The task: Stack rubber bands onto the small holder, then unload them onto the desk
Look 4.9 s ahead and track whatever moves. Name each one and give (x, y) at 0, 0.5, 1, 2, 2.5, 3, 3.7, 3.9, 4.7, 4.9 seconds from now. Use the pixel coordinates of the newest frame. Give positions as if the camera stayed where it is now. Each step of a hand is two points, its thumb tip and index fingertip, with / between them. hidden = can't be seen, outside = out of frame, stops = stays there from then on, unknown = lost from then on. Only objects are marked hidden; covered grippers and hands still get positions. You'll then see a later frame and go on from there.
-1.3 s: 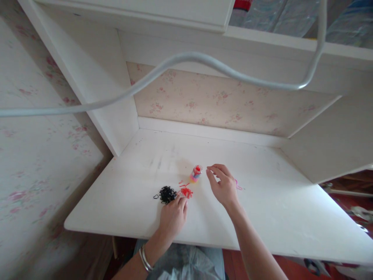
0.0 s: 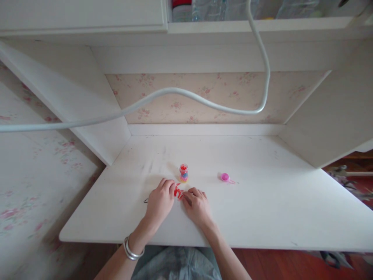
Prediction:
red rubber band: (177, 185) (185, 166) hidden hidden hidden hidden hidden hidden hidden hidden
red rubber band: hidden hidden hidden (189, 190) (187, 170) (182, 165) hidden hidden hidden hidden
left hand: (174, 184)/(176, 185) (183, 167)/(183, 167) (182, 170)/(183, 169) (175, 197)/(175, 196) (175, 198)/(176, 197) (175, 199)/(177, 197) (176, 187)/(179, 188) (176, 174)/(179, 174) (170, 181)/(173, 180) (165, 194)/(167, 194)
right hand: (185, 197)/(182, 195) (186, 198)/(181, 194) (185, 197)/(181, 195) (192, 189)/(191, 192) (191, 168)/(192, 172) (184, 164)/(184, 166) (199, 189)/(197, 193) (198, 193)/(195, 197) (188, 194)/(184, 189) (186, 191)/(183, 192)

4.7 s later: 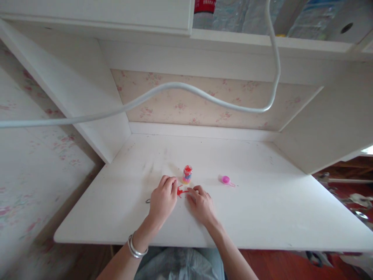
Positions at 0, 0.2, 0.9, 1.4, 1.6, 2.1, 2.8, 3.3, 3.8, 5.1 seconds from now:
red rubber band: hidden (185, 191) (191, 175) hidden hidden hidden hidden hidden hidden hidden
red rubber band: hidden hidden hidden hidden (173, 187) (187, 168) hidden hidden hidden hidden
red rubber band: hidden hidden hidden hidden hidden hidden hidden (192, 187) (188, 168) hidden
left hand: (176, 182)/(178, 181) (169, 195)/(171, 195) (168, 199)/(170, 199) (170, 198)/(172, 197) (171, 192)/(174, 192) (184, 170)/(186, 166) (178, 178)/(180, 175) (174, 201)/(176, 197) (175, 206)/(179, 200) (176, 205)/(179, 202)
right hand: (191, 196)/(187, 191) (189, 192)/(186, 194) (196, 177)/(193, 178) (195, 167)/(192, 168) (198, 177)/(195, 178) (187, 196)/(186, 190) (191, 193)/(187, 193) (195, 188)/(193, 191) (192, 168)/(191, 171) (181, 175)/(184, 174)

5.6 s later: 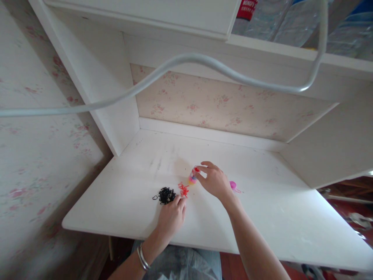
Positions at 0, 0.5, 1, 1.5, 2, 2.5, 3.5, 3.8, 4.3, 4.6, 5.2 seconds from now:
red rubber band: hidden hidden hidden hidden hidden hidden hidden (192, 184) (199, 170) hidden hidden
red rubber band: hidden hidden hidden hidden hidden hidden hidden hidden (192, 194) (198, 194) (205, 172)
left hand: (184, 205)/(186, 202) (184, 205)/(186, 202) (183, 205)/(187, 202) (184, 205)/(187, 201) (184, 205)/(187, 202) (184, 205)/(185, 205) (184, 194)/(185, 195) (190, 187)/(190, 186) (198, 172)/(196, 172) (191, 178)/(191, 175) (187, 203)/(187, 200)
right hand: (196, 172)/(194, 170) (196, 176)/(193, 170) (194, 176)/(194, 174) (198, 173)/(196, 169) (198, 175)/(196, 171) (196, 179)/(195, 172) (203, 201)/(202, 195) (195, 198)/(191, 195) (196, 197)/(191, 197) (202, 196)/(197, 198) (211, 176)/(206, 175)

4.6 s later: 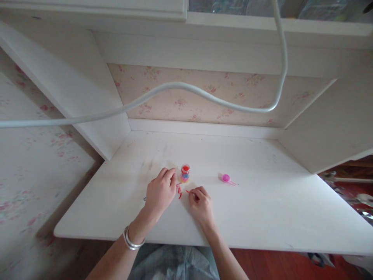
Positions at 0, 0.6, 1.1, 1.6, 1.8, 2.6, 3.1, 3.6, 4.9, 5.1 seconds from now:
red rubber band: (188, 191) (189, 169) hidden hidden hidden hidden hidden hidden hidden hidden
red rubber band: hidden hidden hidden hidden hidden (187, 194) (192, 173) (185, 167) hidden hidden
left hand: (175, 176)/(177, 173) (176, 201)/(178, 198) (175, 200)/(176, 199) (176, 199)/(178, 197) (173, 190)/(176, 190) (181, 169)/(182, 168) (170, 196)/(170, 196) (168, 195)/(170, 196) (180, 168)/(183, 166) (176, 172)/(180, 169)
right hand: (192, 193)/(187, 195) (195, 172)/(191, 171) (191, 168)/(189, 167) (190, 193)/(187, 194) (182, 195)/(180, 194) (190, 194)/(185, 196) (196, 177)/(193, 177) (188, 170)/(186, 168) (197, 193)/(193, 195) (195, 190)/(192, 189)

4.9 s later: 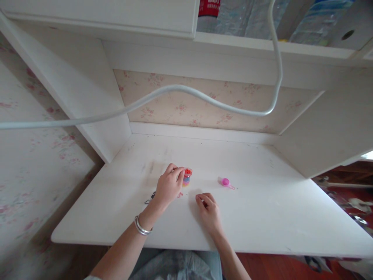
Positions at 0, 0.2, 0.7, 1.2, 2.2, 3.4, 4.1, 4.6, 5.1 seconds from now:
left hand: (183, 172)/(186, 170) (179, 175)/(182, 173) (172, 211)/(177, 210) (172, 215)/(175, 215) (172, 215)/(176, 215) (173, 215)/(176, 215) (177, 198)/(179, 199) (186, 182)/(186, 181) (187, 176)/(187, 175)
right hand: (198, 197)/(195, 199) (197, 193)/(194, 193) (190, 177)/(190, 172) (194, 176)/(192, 174) (190, 179)/(185, 174) (198, 176)/(193, 172) (187, 196)/(183, 197) (192, 192)/(188, 194) (193, 193)/(188, 193)

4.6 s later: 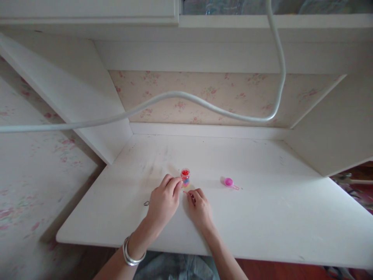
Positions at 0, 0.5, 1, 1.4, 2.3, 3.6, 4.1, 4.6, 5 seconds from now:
red rubber band: (183, 180) (185, 173) hidden hidden hidden hidden hidden hidden hidden
red rubber band: (186, 193) (186, 192) (188, 174) (183, 173) hidden hidden hidden hidden hidden
left hand: (181, 184)/(182, 183) (182, 178)/(184, 176) (170, 196)/(171, 194) (172, 192)/(173, 192) (165, 179)/(168, 180) (171, 187)/(173, 188) (169, 188)/(169, 190) stops
right hand: (190, 194)/(186, 195) (191, 194)/(187, 195) (195, 177)/(192, 179) (187, 173)/(185, 174) (181, 196)/(178, 190) (193, 178)/(189, 178) (187, 172)/(183, 172) (181, 173)/(180, 170) (184, 171)/(182, 174)

